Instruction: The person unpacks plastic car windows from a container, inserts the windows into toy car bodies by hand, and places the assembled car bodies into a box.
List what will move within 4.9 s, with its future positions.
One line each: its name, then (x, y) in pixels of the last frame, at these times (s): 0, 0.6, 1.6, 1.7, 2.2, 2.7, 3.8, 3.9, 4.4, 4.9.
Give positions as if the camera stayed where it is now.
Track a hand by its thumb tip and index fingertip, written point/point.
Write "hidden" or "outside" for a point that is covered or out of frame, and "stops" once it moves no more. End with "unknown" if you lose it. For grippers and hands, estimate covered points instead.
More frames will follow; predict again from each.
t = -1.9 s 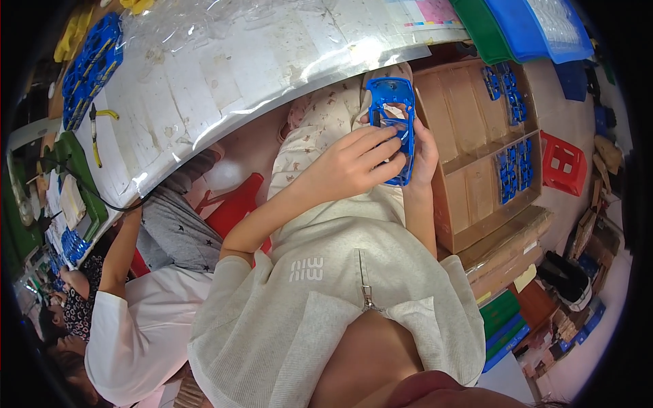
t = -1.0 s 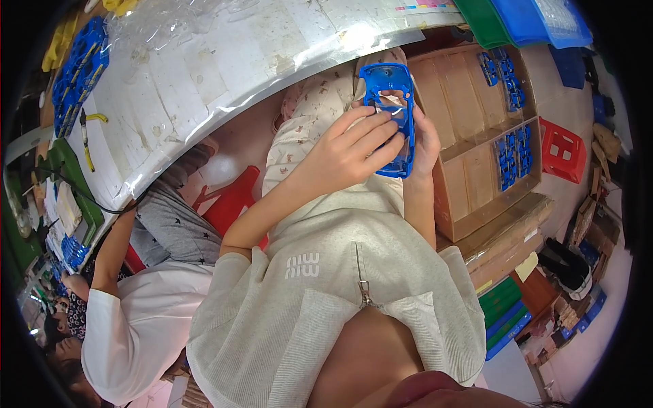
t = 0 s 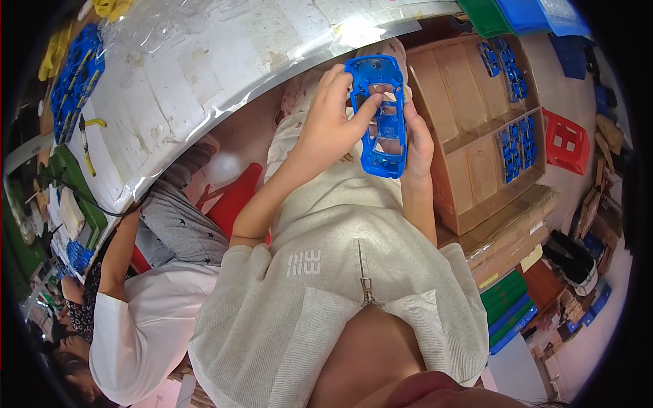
blue toy car body: (380, 116) (375, 109) (374, 109) (371, 107) (369, 108) (371, 107) (127, 127) (111, 132) stops
clear plastic car window: (384, 119) (375, 108) (374, 110) (372, 106) (371, 109) (372, 106) hidden hidden hidden hidden
blue toy car body: (490, 59) (490, 59) (490, 59) (490, 59) (490, 59) (490, 59) (490, 59) (490, 59) (500, 77) (510, 98)
left hand: (374, 100)/(362, 80) (370, 94)/(359, 83) (370, 94)/(361, 81) (370, 92)/(362, 75) (369, 95)/(361, 74) (376, 114)/(370, 97) (129, 84)/(104, 82) (167, 62)/(151, 47) outside (258, 8)/outside
right hand: (408, 101)/(383, 84) (383, 99)/(378, 97) (383, 103)/(386, 99) (382, 110)/(383, 99) (379, 120)/(378, 106) (380, 118)/(379, 107) (478, 73)/(478, 72) (476, 67)/(473, 66) (496, 58)/(490, 56) (518, 107)/(505, 93)

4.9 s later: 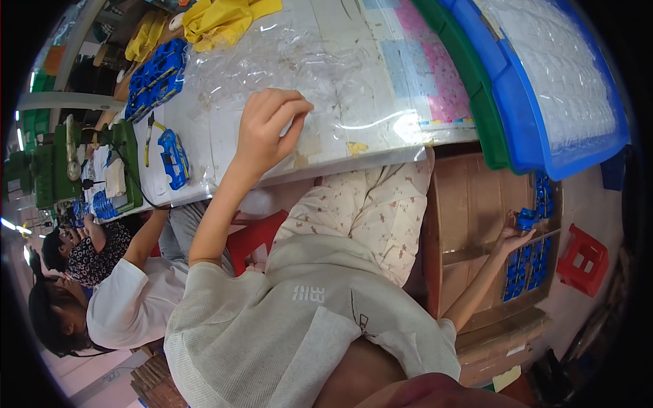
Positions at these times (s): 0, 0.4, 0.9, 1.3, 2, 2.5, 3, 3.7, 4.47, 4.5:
blue toy car body: (527, 219) (471, 222) (434, 237) (410, 246) (416, 245) (407, 247) (400, 247) (384, 252) (382, 233) (382, 233)
clear plastic car window: (318, 110) (321, 138) (370, 226) (372, 244) (371, 229) (396, 259) (398, 252) (387, 253) (385, 232) (385, 232)
left hand: (298, 113)/(302, 107) (302, 145)/(304, 128) (361, 230)/(368, 227) (360, 265)/(362, 268) (359, 240)/(358, 242) (365, 277)/(366, 280) (371, 271)/(375, 273) (382, 236)/(375, 209) (386, 217)/(383, 204) (386, 217)/(383, 204)
right hand: (533, 229)/(525, 213) (481, 235)/(477, 219) (461, 242)/(442, 219) (437, 251)/(430, 215) (442, 251)/(437, 217) (440, 254)/(418, 217) (428, 254)/(419, 221) (415, 254)/(406, 220) (394, 225)/(397, 223) (394, 225)/(397, 223)

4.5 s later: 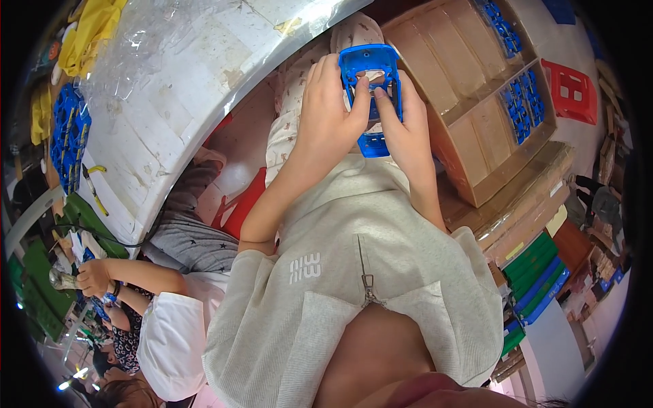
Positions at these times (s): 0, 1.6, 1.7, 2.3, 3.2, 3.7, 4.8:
blue toy car body: (372, 100) (359, 91) (361, 90) (130, 142) (102, 178) stops
clear plastic car window: (373, 102) (363, 93) (364, 91) hidden hidden hidden hidden
blue toy car body: (512, 117) (512, 117) (512, 117) (512, 117) (513, 117) (521, 118) (433, 93)
left hand: (364, 84)/(352, 72) (365, 98)/(347, 70) (370, 105)/(350, 73) (151, 139)/(124, 149) (223, 34)/(221, 23) (235, 17)/(232, 8) (193, 32)/(183, 9)
right hand: (379, 89)/(381, 87) (373, 101)/(370, 92) (374, 100)/(372, 91) (447, 97)/(448, 86) (515, 106)/(508, 106) (541, 122)/(530, 118) (451, 83)/(438, 89)

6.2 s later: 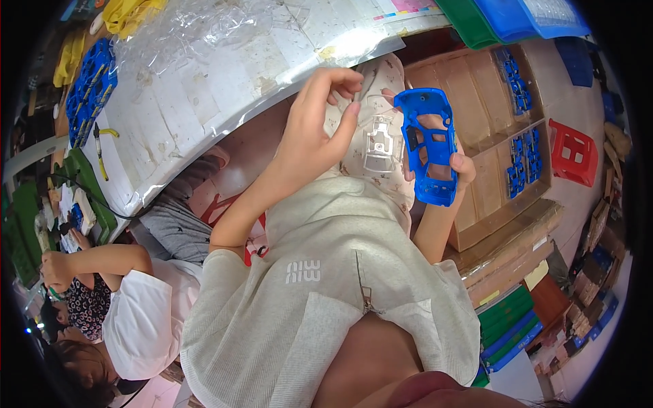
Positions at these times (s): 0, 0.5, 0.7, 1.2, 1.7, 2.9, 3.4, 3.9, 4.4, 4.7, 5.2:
blue toy car body: (428, 146) (438, 131) (428, 130) (426, 134) (419, 137) (389, 131) (383, 123) (386, 123) (372, 116) (290, 115) (107, 150)
clear plastic car window: (380, 145) (374, 141) (424, 143) (427, 140) (417, 143) (387, 131) (384, 125) (384, 122) (367, 119) hidden hidden
blue toy car body: hidden hidden hidden hidden hidden hidden hidden hidden hidden (536, 189) (513, 175)
left hand: (353, 103)/(359, 78) (364, 150)/(365, 152) (392, 176)/(397, 183) (402, 168)/(407, 165) (404, 168)/(404, 142) (385, 116)/(377, 104) (381, 106)/(373, 99) (382, 121)/(379, 104) (382, 142)/(367, 105) (294, 122)/(236, 85) (112, 133)/(103, 152)
right hand: (457, 159)/(411, 112) (476, 130)/(424, 93) (463, 124)/(420, 93) (462, 129)/(425, 99) (451, 129)/(419, 102) (397, 121)/(396, 106) (390, 139)/(387, 121) (390, 134)/(389, 120) (373, 138)/(378, 120) (352, 172)/(366, 123) (506, 170)/(507, 174)

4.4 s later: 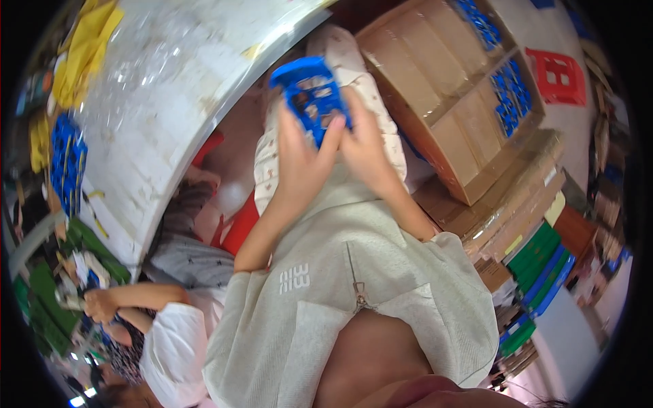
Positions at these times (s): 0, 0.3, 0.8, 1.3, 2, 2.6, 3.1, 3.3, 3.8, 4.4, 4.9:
blue toy car body: (314, 99) (224, 130) (100, 210) (93, 202) (93, 202) hidden hidden hidden hidden hidden hidden
blue toy car body: hidden (526, 120) (503, 113) (509, 115) (511, 108) (491, 86) (439, 98) (438, 99) (411, 95) (401, 96) (386, 98)
clear plastic car window: hidden hidden hidden hidden outside (297, 7) (335, 30) (353, 80) (399, 114) (398, 107) (389, 112)
left hand: (339, 120)/(311, 89) (244, 131)/(180, 117) (100, 194)/(97, 213) (162, 79)/(157, 76) outside (280, 26)/(289, 12) (327, 66)/(337, 50) (345, 110)/(353, 100) (378, 159)/(389, 157) (372, 158)/(389, 150) (376, 151)/(388, 137)
right hand: (331, 119)/(330, 99) (320, 160)/(318, 107) (494, 110)/(498, 114) (501, 118)/(503, 126) (526, 111)/(525, 111) (525, 121)/(492, 80) (472, 123)/(436, 83) (467, 122)/(436, 76) (443, 96)/(400, 70) (431, 94)/(399, 72) (419, 96)/(393, 76)

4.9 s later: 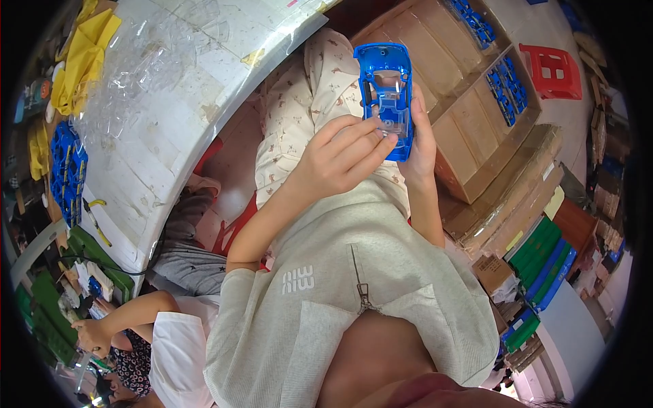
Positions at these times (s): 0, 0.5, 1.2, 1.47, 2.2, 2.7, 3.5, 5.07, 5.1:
blue toy car body: (386, 101) (371, 109) (359, 110) (355, 109) (344, 107) (346, 107) (225, 136) (97, 177) (97, 177)
clear plastic car window: (389, 114) (375, 115) (360, 112) (357, 110) (350, 108) (349, 106) hidden hidden hidden
left hand: (377, 153)/(389, 139) (356, 98)/(332, 71) (353, 96)/(342, 85) (350, 97)/(340, 85) (339, 92)/(328, 80) (350, 105)/(338, 84) (243, 136)/(171, 122) (228, 52)/(223, 40) (231, 52)/(227, 39)
right hand: (418, 98)/(391, 78) (406, 99)/(382, 79) (366, 100)/(362, 91) (364, 99)/(366, 98) (359, 117)/(356, 103) (360, 117)/(359, 104) (325, 166)/(326, 109) (509, 93)/(502, 97) (513, 96)/(506, 100)

